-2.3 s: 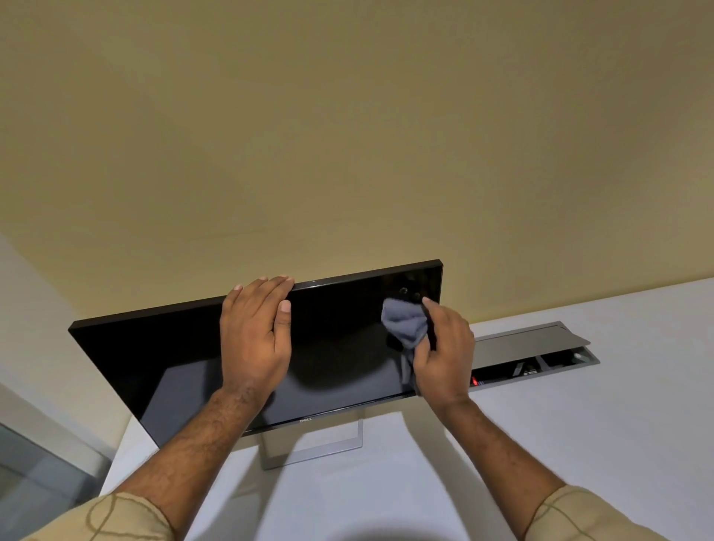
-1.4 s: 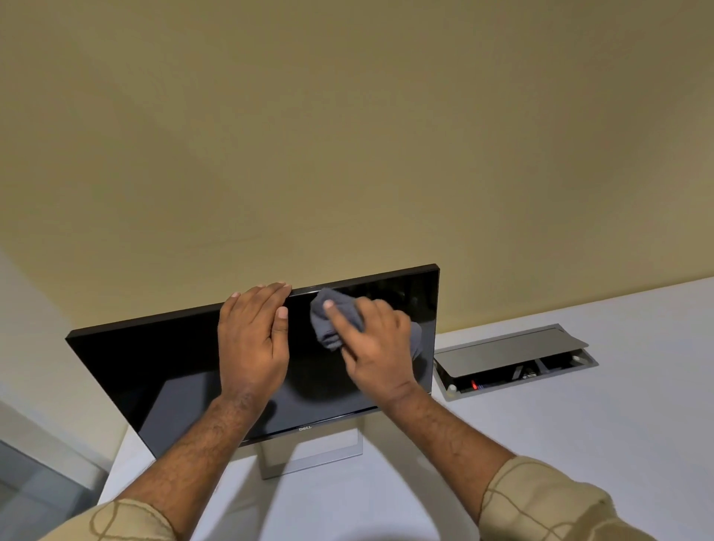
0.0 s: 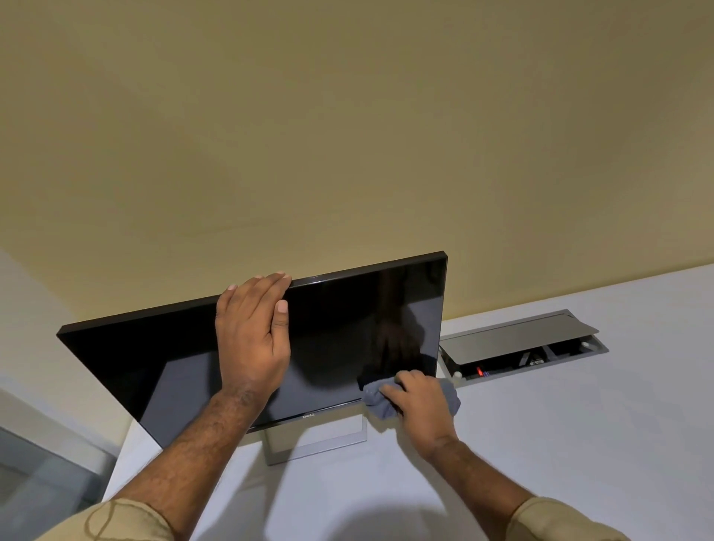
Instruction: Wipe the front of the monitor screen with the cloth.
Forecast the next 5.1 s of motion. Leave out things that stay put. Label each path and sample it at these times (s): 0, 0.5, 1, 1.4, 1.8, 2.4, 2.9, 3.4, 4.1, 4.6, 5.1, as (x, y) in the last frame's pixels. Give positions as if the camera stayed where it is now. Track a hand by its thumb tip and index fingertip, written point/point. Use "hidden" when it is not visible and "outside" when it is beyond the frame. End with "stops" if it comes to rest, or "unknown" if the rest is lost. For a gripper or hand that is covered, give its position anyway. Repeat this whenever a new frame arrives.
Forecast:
blue-grey cloth: (387, 397) (390, 403) (419, 401) (424, 348) (428, 392) (406, 440) (363, 480) (341, 472) (274, 505) (334, 460) (373, 461)
left hand: (278, 299)/(287, 278) (279, 299)/(287, 278) (280, 299)/(287, 278) (283, 303)/(285, 277) (286, 313)/(283, 282) (251, 463)/(249, 434) (238, 523)/(221, 493) (239, 531)/(220, 497) stops
right hand: (397, 421)/(385, 397) (390, 414)/(392, 394) (428, 398)/(428, 384) (454, 339)/(452, 306) (451, 372)/(436, 339) (419, 416)/(404, 388) (367, 455)/(353, 428) (345, 456)/(338, 436) (255, 441)/(269, 439) (338, 457)/(328, 435) (366, 427)/(363, 411)

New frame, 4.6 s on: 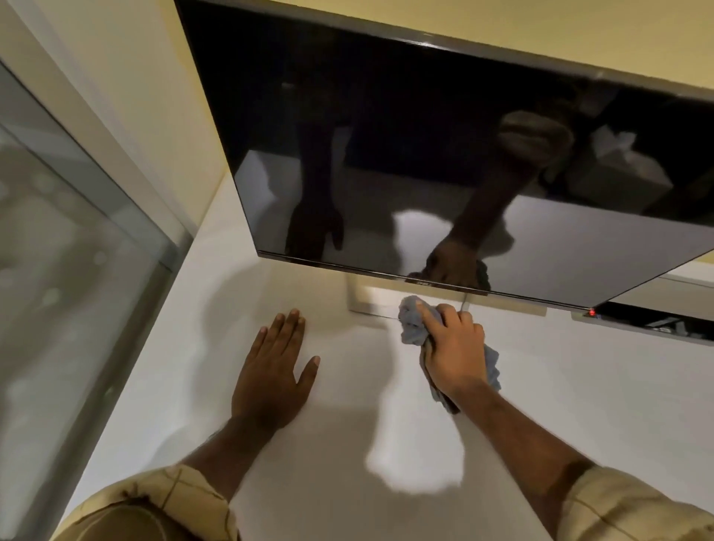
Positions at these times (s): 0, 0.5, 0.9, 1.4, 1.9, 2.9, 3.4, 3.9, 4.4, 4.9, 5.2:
blue-grey cloth: (422, 335) (464, 355) (504, 413) (668, 429) outside outside hidden hidden hidden (126, 98) (198, 264)
left hand: (313, 357)/(298, 318) (314, 358)/(298, 317) (316, 353)/(296, 321) (532, 259)/(515, 186) (632, 121)/(556, 37) (629, 117)/(559, 40) outside outside outside (230, 157)/(219, 133) (290, 254)/(258, 215)
right hand: (429, 334)/(422, 308) (468, 318)/(467, 301) (498, 363)/(481, 354) (623, 352)/(622, 360) (712, 278)/(696, 274) outside outside outside (338, 73)/outside (346, 125)/outside (355, 134)/outside

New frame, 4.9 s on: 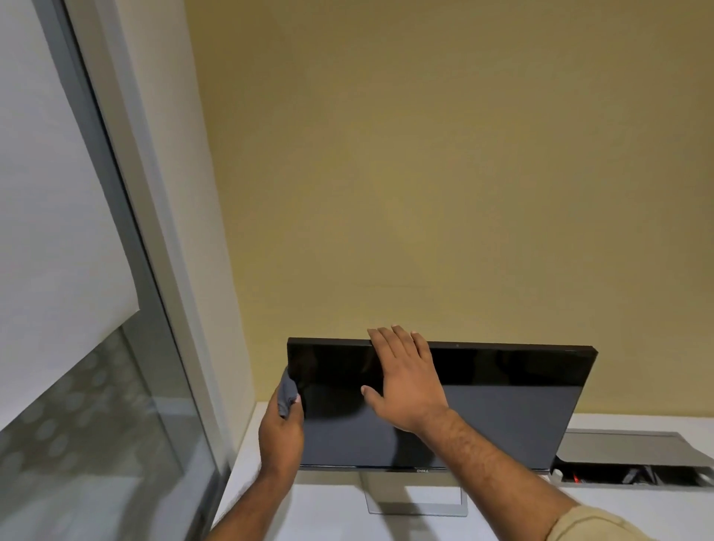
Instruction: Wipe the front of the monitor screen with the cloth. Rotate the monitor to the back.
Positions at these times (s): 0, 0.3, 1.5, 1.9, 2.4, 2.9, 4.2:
blue-grey cloth: (287, 394) (294, 470) (276, 467) (282, 505) outside outside outside
left hand: (296, 401)/(286, 387) (328, 460)/(299, 435) (289, 440)/(295, 426) (275, 462)/(285, 456) (362, 507)/(368, 494) outside (435, 382)/(403, 334)
right hand: (362, 382)/(373, 324) (366, 385)/(371, 325) (370, 388)/(372, 327) (372, 391)/(374, 327) outside/(393, 534) outside (522, 380)/(524, 359)

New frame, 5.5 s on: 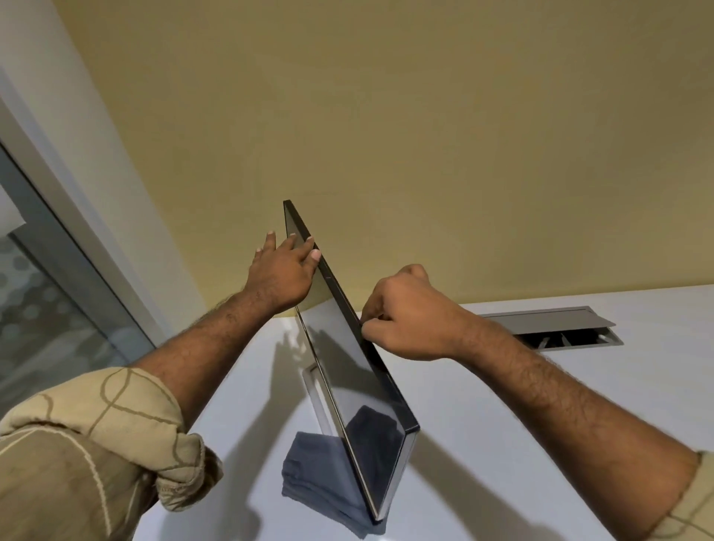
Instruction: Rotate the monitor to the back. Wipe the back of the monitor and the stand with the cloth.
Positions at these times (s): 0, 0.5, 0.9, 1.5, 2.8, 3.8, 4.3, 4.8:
black Dell monitor: (344, 363) (351, 362) (349, 367) (339, 343) (348, 298) (342, 295) stops
blue-grey cloth: (324, 480) (324, 480) (324, 480) (324, 480) (324, 480) (324, 480) (319, 474) (331, 447)
left hand: (315, 250)/(309, 235) (374, 297)/(355, 285) (370, 300)/(340, 274) (358, 305)/(360, 284) (311, 249)/(303, 249) (302, 245)/(300, 247) (292, 252)/(295, 249) (292, 252)/(295, 249)
right hand: (372, 319)/(382, 337) (358, 253)/(332, 238) (338, 274)/(318, 259) (347, 270)/(339, 254) (349, 246)/(374, 242) (337, 394)/(334, 382) (342, 458)/(339, 447) (334, 441)/(352, 416)

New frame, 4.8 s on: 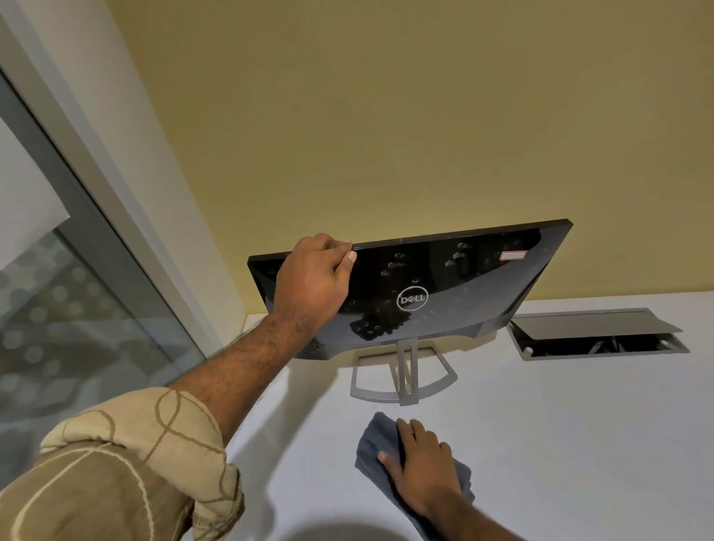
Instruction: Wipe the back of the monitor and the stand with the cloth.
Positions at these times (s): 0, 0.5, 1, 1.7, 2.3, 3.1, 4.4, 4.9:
blue-grey cloth: (390, 463) (397, 432) (398, 285) (391, 279) (442, 241) (435, 243) (515, 237) (445, 298)
left hand: (350, 251)/(350, 247) (347, 251)/(349, 246) (347, 252)/(348, 248) (346, 252)/(349, 248) (345, 251)/(349, 244) (389, 241)/(390, 240) (393, 249)/(396, 245) (393, 246)/(393, 244)
right hand: (383, 450)/(399, 422) (407, 440)/(394, 399) (414, 313)/(406, 259) (416, 328)/(389, 276) (458, 266)/(443, 218) (427, 267)/(428, 225) (516, 255)/(507, 217) (439, 314)/(426, 286)

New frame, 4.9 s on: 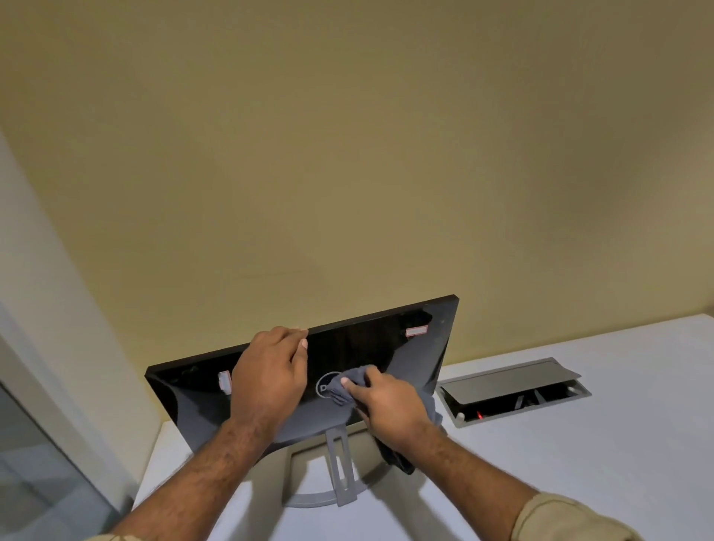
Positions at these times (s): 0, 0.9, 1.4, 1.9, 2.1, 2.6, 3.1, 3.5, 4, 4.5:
blue-grey cloth: (353, 387) (404, 337) (405, 335) (389, 341) (359, 348) (402, 348) (448, 312) (435, 346) (440, 332) (423, 350)
right hand: (358, 400)/(343, 371) (405, 353)/(395, 322) (397, 344)/(400, 314) (388, 327)/(395, 308) (357, 372)/(350, 338) (399, 349)/(397, 320) (450, 315)/(442, 292) (441, 351)/(439, 331) (442, 338)/(441, 315) (425, 356)/(423, 333)

